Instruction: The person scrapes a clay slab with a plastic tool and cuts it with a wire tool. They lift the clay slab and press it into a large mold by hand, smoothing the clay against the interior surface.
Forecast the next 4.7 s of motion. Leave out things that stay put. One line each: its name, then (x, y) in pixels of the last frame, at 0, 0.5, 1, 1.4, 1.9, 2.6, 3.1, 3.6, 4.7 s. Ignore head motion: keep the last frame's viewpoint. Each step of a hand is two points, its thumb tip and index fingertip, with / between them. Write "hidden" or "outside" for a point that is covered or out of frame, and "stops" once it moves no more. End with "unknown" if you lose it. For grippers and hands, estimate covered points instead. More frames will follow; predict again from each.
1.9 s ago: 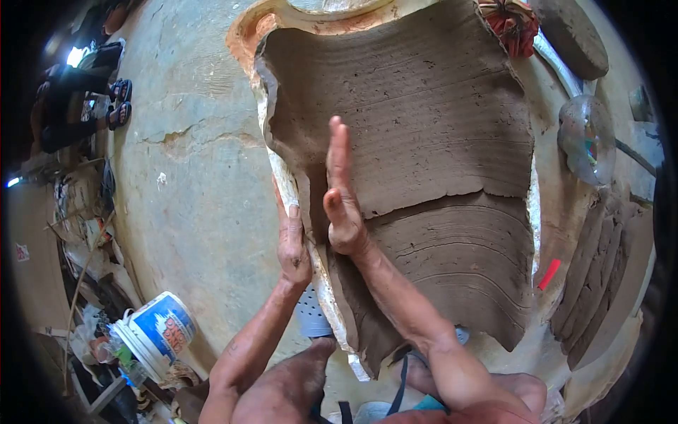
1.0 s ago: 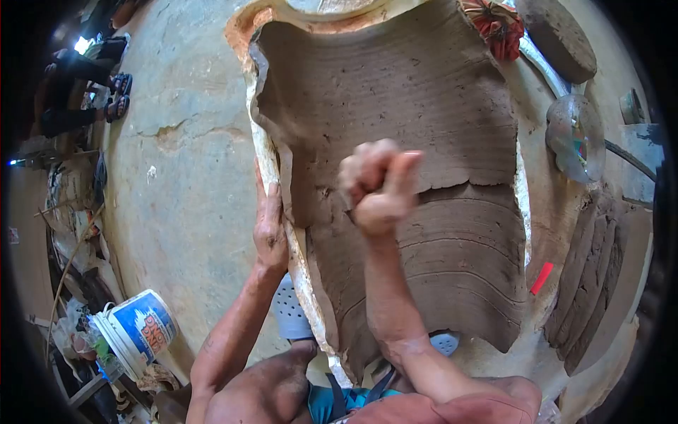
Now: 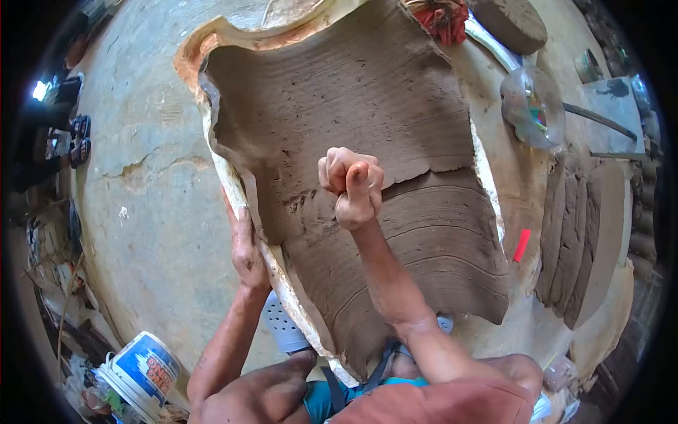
large plaster mold lined with clay: (347, 185) (347, 185) (353, 182) (358, 178) (361, 177) (353, 170) (326, 148) (314, 137) (297, 118)
left hand: (240, 215)/(231, 191) (245, 217)/(237, 192) (243, 215)/(236, 187) (241, 209)/(234, 183) (241, 208)/(237, 180) (246, 206)/(233, 178) (246, 210)/(228, 180) (242, 201)/(226, 172) (222, 160)/(218, 140)
right hand: (351, 158)/(339, 182) (340, 158)/(348, 174) (344, 166)/(354, 172) (357, 164)/(369, 171) (375, 158)/(389, 164) (341, 139)/(338, 116) (353, 103)/(358, 56) (316, 54)/(331, 14) (238, 37)/(249, 12)

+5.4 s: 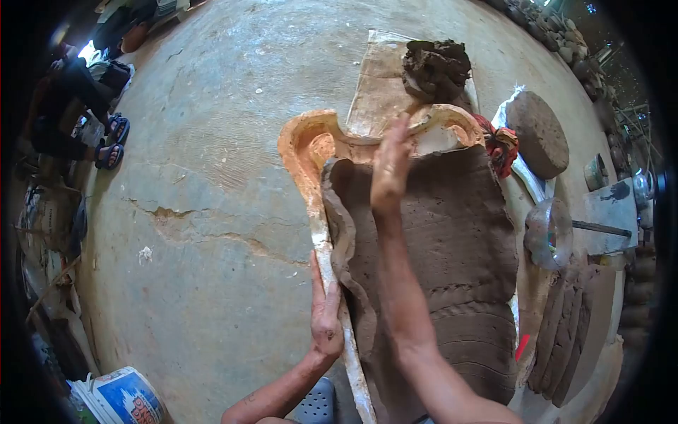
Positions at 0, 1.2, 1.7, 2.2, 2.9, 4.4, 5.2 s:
large plaster mold lined with clay: (415, 270) (428, 297) (421, 294) (420, 289) (422, 294) (416, 310) (421, 313)
left hand: (332, 280)/(318, 250) (313, 284)/(322, 250) (308, 274)/(329, 251) (309, 277)/(323, 251) (319, 282)/(317, 253) (315, 277)/(323, 249) (315, 273)/(331, 245)
right hand: (395, 151)/(395, 118) (369, 313)/(359, 239) (375, 269)/(387, 219) (363, 229)/(384, 192) (381, 256)/(404, 215) (454, 295)/(481, 251) (367, 305)/(381, 264)

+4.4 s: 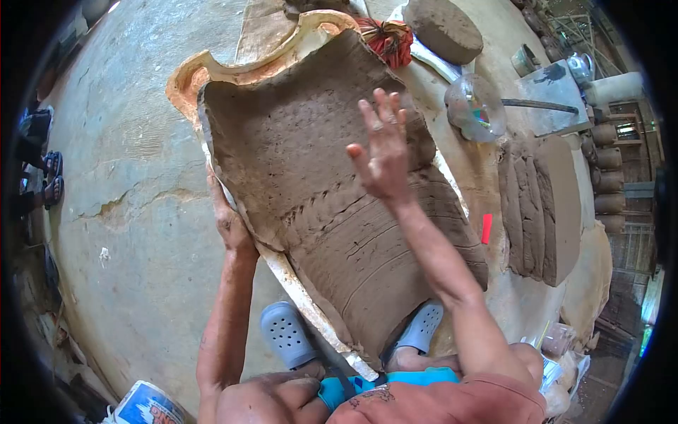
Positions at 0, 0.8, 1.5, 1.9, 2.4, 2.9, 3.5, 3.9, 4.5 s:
large plaster mold lined with clay: (326, 191) (334, 193) (334, 201) (332, 207) (345, 207) (352, 210) (355, 211) (350, 204) (342, 198)
left hand: (212, 181)/(220, 161) (208, 175)/(223, 151) (213, 181)/(224, 163) (207, 176)/(226, 157) (246, 243)/(262, 220) (250, 245)/(247, 219) (248, 244)/(245, 217) (243, 239)/(258, 214) (251, 237)/(266, 215)
right hand: (342, 151)/(356, 102) (273, 198)/(278, 158) (313, 189)/(327, 143) (292, 233)/(286, 189) (314, 281)/(291, 233) (338, 281)/(338, 233) (376, 270)/(379, 238) (415, 267)/(402, 255) (346, 181)/(359, 182)

